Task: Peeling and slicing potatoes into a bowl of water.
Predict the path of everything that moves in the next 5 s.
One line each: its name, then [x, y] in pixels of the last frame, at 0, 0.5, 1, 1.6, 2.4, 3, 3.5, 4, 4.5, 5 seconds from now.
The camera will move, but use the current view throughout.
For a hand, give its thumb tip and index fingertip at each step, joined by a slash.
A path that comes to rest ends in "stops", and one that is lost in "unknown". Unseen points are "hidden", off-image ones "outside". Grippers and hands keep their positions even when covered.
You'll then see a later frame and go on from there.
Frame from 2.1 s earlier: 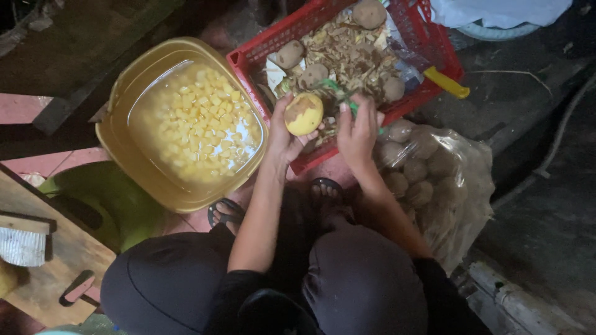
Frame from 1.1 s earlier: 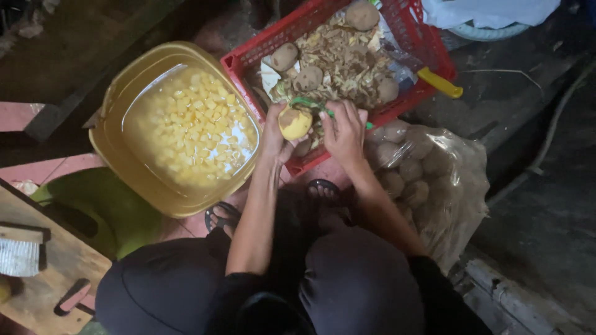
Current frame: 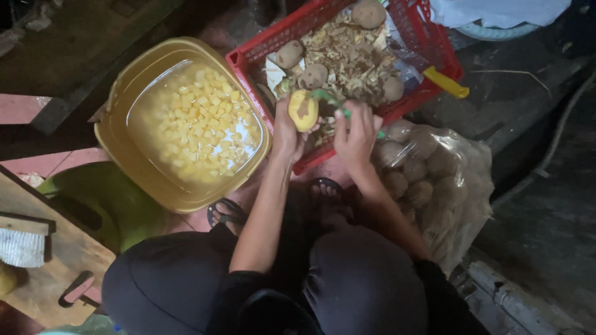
partly peeled yellow potato: [303, 110] [302, 112] [295, 108] [300, 111] [288, 108] [287, 106] [294, 116] [306, 114] [291, 112] [295, 114]
green vegetable peeler: [344, 111] [353, 101] [324, 124] [374, 90] [323, 128] [321, 117] [349, 103] [353, 101] [340, 112] [320, 129]
left hand: [287, 95]/[310, 97] [285, 97]/[308, 100] [278, 99]/[291, 96] [266, 94]/[301, 88] [265, 92]/[287, 94] [270, 91]/[288, 94] [278, 101]/[296, 105] [289, 97]/[308, 99] [271, 95]/[290, 99] [278, 98]/[293, 107]
right hand: [342, 111]/[346, 104] [343, 106]/[347, 99] [319, 124]/[323, 115] [368, 95]/[367, 96] [321, 128]/[327, 117] [316, 122]/[320, 107] [340, 105]/[343, 97] [342, 102]/[347, 94] [337, 114]/[344, 106] [314, 130]/[318, 120]

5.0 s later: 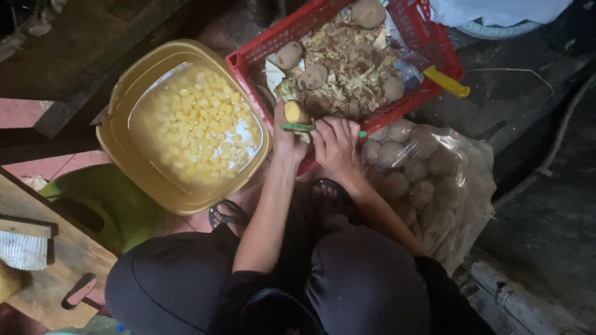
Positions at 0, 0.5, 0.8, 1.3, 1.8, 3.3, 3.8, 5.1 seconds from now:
green vegetable peeler: [319, 129] [329, 118] [315, 126] [319, 121] [344, 113] [347, 103] [355, 103] [347, 105]
left hand: [277, 99]/[292, 107] [271, 98]/[291, 102] [269, 99]/[283, 106] [273, 101]/[287, 107] [266, 97]/[287, 96] [286, 99]/[306, 100] [281, 100]/[299, 102] [277, 102]/[293, 102]
right hand: [313, 130]/[317, 121] [326, 119]/[332, 111] [308, 129]/[312, 118] [321, 118]/[324, 109] [341, 115]/[349, 106] [337, 103]/[342, 94] [343, 105]/[348, 99] [340, 108]/[345, 99]

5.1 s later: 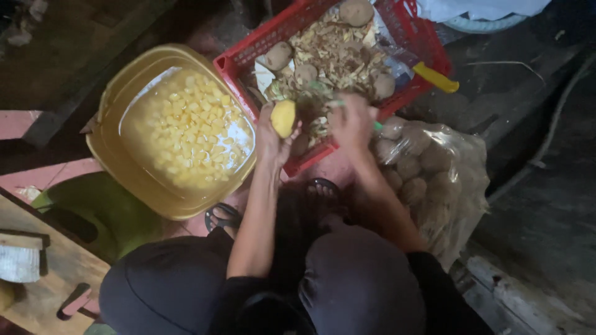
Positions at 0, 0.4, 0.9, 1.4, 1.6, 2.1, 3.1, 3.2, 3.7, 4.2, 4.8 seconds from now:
partly peeled yellow potato: [283, 118] [298, 111] [295, 109] [300, 111] [295, 109] [298, 107] [301, 115] [302, 112] [295, 104] [291, 106] [309, 110]
green vegetable peeler: [340, 104] [350, 111] [326, 128] [348, 109] [322, 123] [338, 115] [327, 113] [332, 103] [326, 114] [317, 118] [331, 105]
left hand: [270, 103]/[286, 103] [276, 93]/[305, 95] [272, 98]/[292, 97] [282, 97]/[302, 99] [273, 97]/[292, 98] [278, 91]/[289, 93] [278, 99]/[292, 96] [281, 101]/[295, 98] [285, 100]/[280, 94] [269, 100]/[286, 97] [290, 111]/[297, 98]
right hand: [333, 107]/[338, 99] [343, 112]/[350, 104] [321, 130]/[327, 120] [344, 110]/[349, 104] [318, 125]/[323, 116] [335, 115]/[341, 107] [322, 112]/[326, 105] [325, 103]/[329, 97] [315, 122]/[334, 100] [315, 116]/[321, 106] [312, 118]/[315, 108]

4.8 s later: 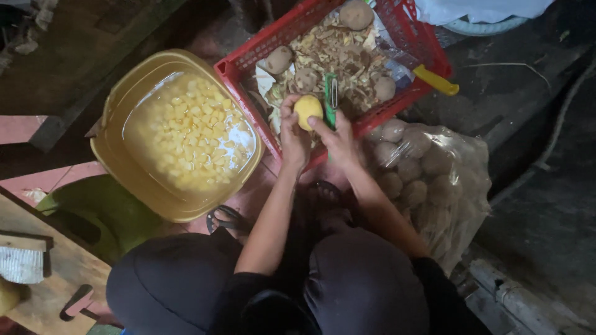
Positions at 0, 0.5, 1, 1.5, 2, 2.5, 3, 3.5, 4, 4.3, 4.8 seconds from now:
partly peeled yellow potato: [308, 112] [293, 111] [300, 114] [300, 116] [313, 116] [289, 112] [293, 114] [294, 120] [296, 115] [295, 112] [292, 112]
green vegetable peeler: [331, 106] [347, 101] [310, 126] [336, 116] [350, 98] [319, 120] [342, 112] [306, 115] [323, 106] [324, 115] [337, 115]
left hand: [290, 113]/[297, 100] [275, 98]/[296, 94] [282, 102]/[299, 106] [283, 98]/[304, 105] [293, 99]/[307, 100] [268, 102]/[282, 100] [266, 104]/[296, 95] [276, 104]/[297, 102] [276, 102]/[296, 101] [277, 101]/[287, 96] [264, 101]/[290, 93]
right hand: [312, 120]/[315, 110] [351, 111]/[358, 104] [315, 130]/[319, 118] [339, 118]/[345, 110] [342, 102]/[347, 94] [317, 124]/[322, 115] [344, 117]/[351, 104] [317, 120]/[320, 106] [331, 110]/[334, 99] [335, 116]/[340, 105] [344, 115]/[349, 106]

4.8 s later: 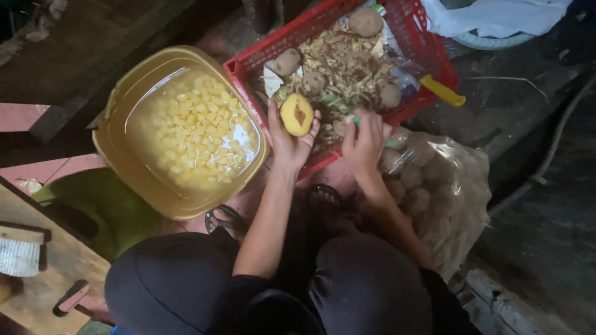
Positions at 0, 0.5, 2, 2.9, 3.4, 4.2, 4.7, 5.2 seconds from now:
partly peeled yellow potato: [297, 114] [305, 119] [315, 109] [324, 114] [322, 121] [305, 103] [297, 107] [302, 106]
green vegetable peeler: [356, 120] [333, 120] [355, 87] stops
yellow-handled knife: [420, 78] [420, 78] [420, 78] [307, 131] [309, 128] [349, 92] [388, 69] [288, 129]
left hand: [270, 103]/[296, 95] [289, 101]/[309, 104] [308, 96]/[311, 95] [333, 161]/[325, 95] [337, 156]/[327, 99] [321, 99]/[287, 85] [277, 98]/[293, 79] [279, 94]/[296, 90]
right hand: [349, 120]/[354, 111] [330, 122]/[335, 113] [372, 108]/[379, 100] [347, 148]/[346, 116] [339, 154]/[340, 121] [323, 123]/[347, 93] [381, 94]/[388, 91] [316, 150]/[316, 112]

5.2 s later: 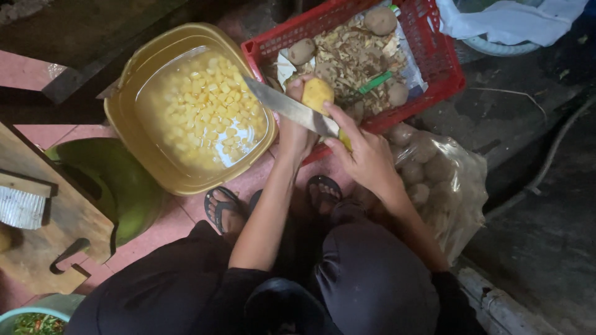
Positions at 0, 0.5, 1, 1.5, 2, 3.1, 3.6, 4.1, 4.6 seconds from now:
partly peeled yellow potato: [318, 97] [316, 102] [322, 101] [330, 100] [312, 104] [310, 103] [306, 103] [301, 106] [313, 110]
yellow-handled knife: [304, 116] [340, 91] [306, 112] [406, 73] [386, 81] [294, 121] [293, 117] [319, 128] [303, 112]
left hand: [296, 82]/[312, 80] [294, 84]/[309, 78] [300, 84]/[321, 85] [305, 88]/[319, 83] [282, 85]/[311, 83] [295, 91]/[310, 88] [291, 92]/[304, 87] [290, 99]/[293, 85] [292, 90]/[314, 91]
right hand: [328, 141]/[333, 102] [348, 119]/[342, 106] [334, 136]/[348, 95] [406, 96]/[401, 74] [372, 108]/[388, 88] [320, 143]/[320, 115] [324, 140]/[322, 106] [323, 127]/[320, 111] [331, 136]/[330, 101]

